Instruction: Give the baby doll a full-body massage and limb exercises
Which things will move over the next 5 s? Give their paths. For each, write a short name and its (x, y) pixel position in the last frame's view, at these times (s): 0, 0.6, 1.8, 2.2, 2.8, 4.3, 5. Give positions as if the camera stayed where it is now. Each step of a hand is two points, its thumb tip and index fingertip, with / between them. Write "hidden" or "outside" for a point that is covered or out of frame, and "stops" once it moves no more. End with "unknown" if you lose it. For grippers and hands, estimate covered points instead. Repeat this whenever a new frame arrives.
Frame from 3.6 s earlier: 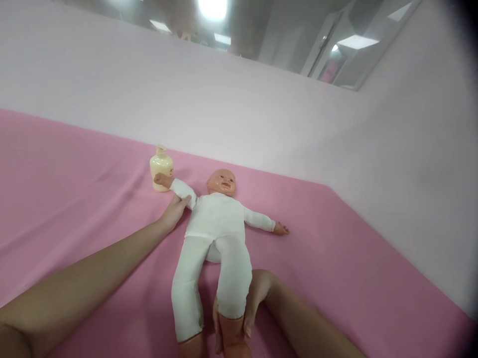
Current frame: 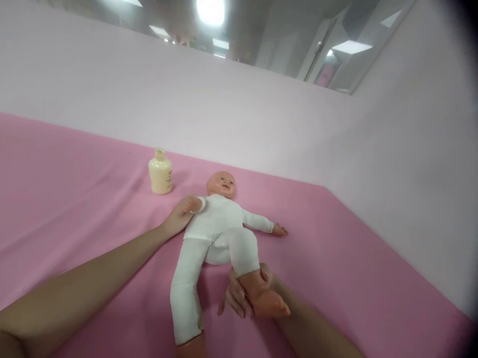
left hand: (201, 208)/(204, 201) (199, 212)/(207, 201) (193, 200)/(196, 204) (194, 203)/(199, 195) (199, 211)/(209, 201) (189, 196)/(194, 198) (204, 212)/(209, 200)
right hand: (256, 273)/(232, 293) (249, 253)/(229, 273) unknown

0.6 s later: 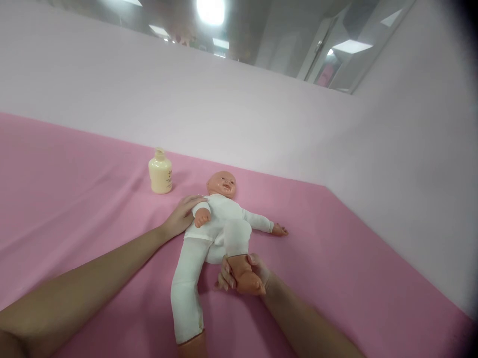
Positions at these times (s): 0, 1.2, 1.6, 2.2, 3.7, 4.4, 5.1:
left hand: (199, 212)/(208, 201) (193, 199)/(196, 204) (194, 202)/(199, 195) (200, 210)/(209, 200) (189, 196)/(195, 197) (204, 212)/(210, 199) (197, 201)/(202, 196)

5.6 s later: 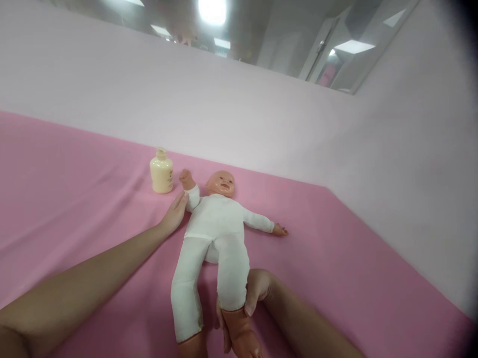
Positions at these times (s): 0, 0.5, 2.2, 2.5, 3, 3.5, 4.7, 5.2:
right hand: (248, 318)/(216, 317) (260, 290)/(233, 315) (247, 318)/(216, 324) (241, 323)/(214, 324) (259, 318)/(234, 323) (246, 231)/(234, 256) unknown

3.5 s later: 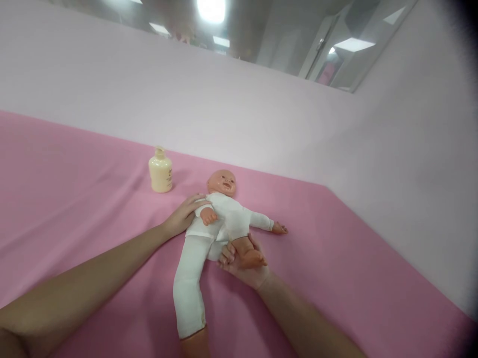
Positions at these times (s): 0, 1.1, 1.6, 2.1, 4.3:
left hand: (197, 209)/(210, 204) (190, 196)/(188, 190) (186, 193)/(185, 188) (200, 209)/(207, 201) (199, 209)/(206, 199)

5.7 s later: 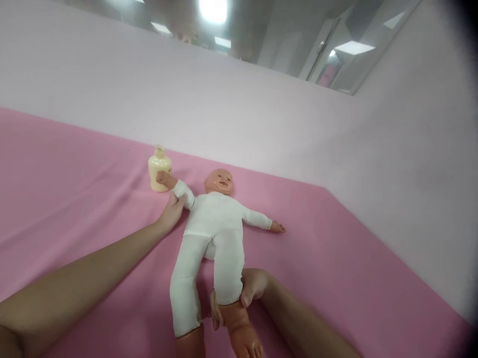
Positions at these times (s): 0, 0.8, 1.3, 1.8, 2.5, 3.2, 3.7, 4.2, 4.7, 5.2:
left hand: (187, 193)/(185, 187) (190, 196)/(188, 189) (197, 206)/(206, 198) (195, 209)/(209, 202) (191, 198)/(191, 191) (192, 199)/(189, 189) (197, 211)/(206, 199) (193, 213)/(208, 203) (195, 202)/(198, 196) (190, 198)/(189, 189)
right hand: (247, 306)/(222, 316) (255, 304)/(225, 321) (255, 240)/(240, 273) (247, 228)/(234, 259) (261, 285)/(231, 309) (254, 317)/(223, 321) (248, 234)/(235, 259) (243, 229)/(233, 254) (253, 260)/(230, 284) (235, 306)/(214, 311)

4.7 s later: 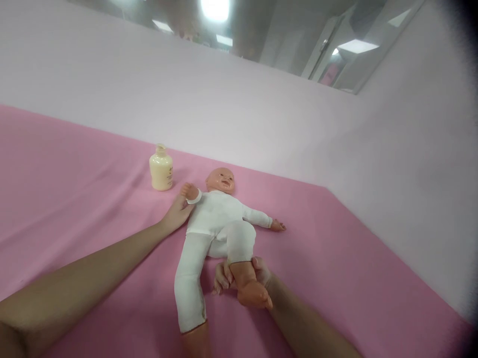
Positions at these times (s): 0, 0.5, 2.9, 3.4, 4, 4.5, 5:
left hand: (196, 200)/(199, 194) (191, 197)/(190, 188) (189, 196)/(184, 184) (188, 195)/(186, 184) (196, 209)/(208, 200) (198, 208)/(206, 197) (192, 195)/(190, 192)
right hand: (255, 259)/(232, 282) (237, 303)/(216, 308) unknown

